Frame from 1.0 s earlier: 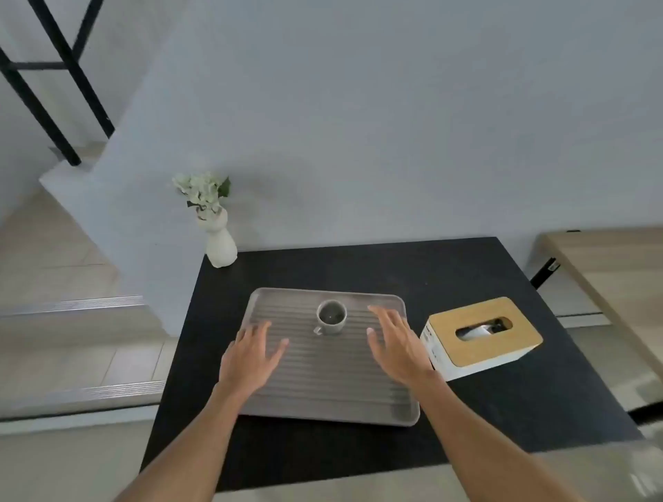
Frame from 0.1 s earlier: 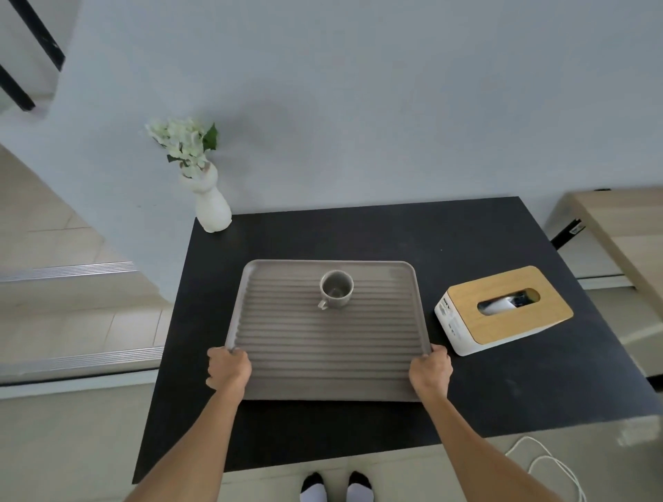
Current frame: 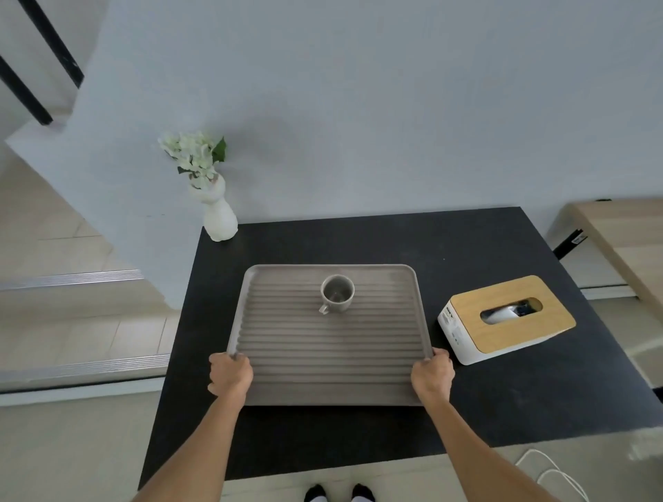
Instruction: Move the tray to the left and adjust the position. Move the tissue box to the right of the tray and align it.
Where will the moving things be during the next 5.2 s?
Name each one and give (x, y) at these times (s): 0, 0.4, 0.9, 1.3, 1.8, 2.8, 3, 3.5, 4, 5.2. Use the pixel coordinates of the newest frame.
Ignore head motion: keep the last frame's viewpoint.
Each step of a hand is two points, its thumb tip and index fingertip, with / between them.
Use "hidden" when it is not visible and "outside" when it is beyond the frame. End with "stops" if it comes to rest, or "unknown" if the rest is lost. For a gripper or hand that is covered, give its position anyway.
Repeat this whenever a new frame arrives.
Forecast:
gray ribbed tray with mug: (330, 334) (322, 298) (320, 265) (316, 270) (314, 268) (312, 259) stops
left hand: (241, 358)/(228, 362) (231, 326)/(217, 326) (241, 293)/(227, 290) (243, 300)/(230, 295) (283, 293)/(257, 267) (298, 298)/(272, 268) (296, 278)/(275, 266) (345, 252)/(331, 269) (468, 268)/(443, 285) (467, 294)/(447, 310)
right hand: (424, 365)/(433, 353) (415, 327)/(420, 316) (402, 285)/(408, 277) (395, 288)/(401, 281) (351, 290)/(361, 262) (332, 298)/(348, 265) (335, 284)/(350, 263) (372, 264)/(379, 270) (489, 265)/(479, 269) (544, 283)/(531, 294)

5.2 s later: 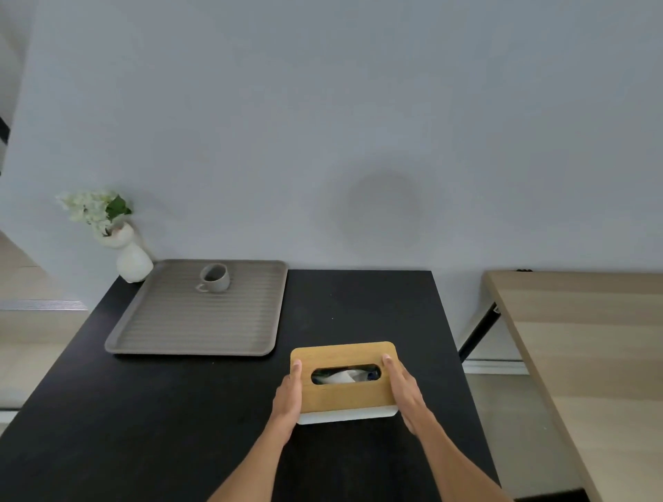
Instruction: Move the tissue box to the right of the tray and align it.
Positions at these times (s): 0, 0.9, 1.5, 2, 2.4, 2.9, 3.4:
white tissue box with wooden lid: (345, 381) (318, 291) (323, 285) (323, 281) (321, 276) (319, 258) (318, 255)
left hand: (297, 358)/(296, 372) (276, 271)/(276, 285) (288, 267)/(287, 277) (296, 266)/(279, 266) (322, 292)/(294, 266) (319, 273)/(294, 248) (315, 260)/(295, 241)
right hand: (386, 354)/(391, 363) (354, 269)/(360, 279) (354, 266)/(361, 278) (352, 268)/(369, 266) (324, 291)/(348, 267) (321, 269)/(344, 246) (326, 262)/(341, 243)

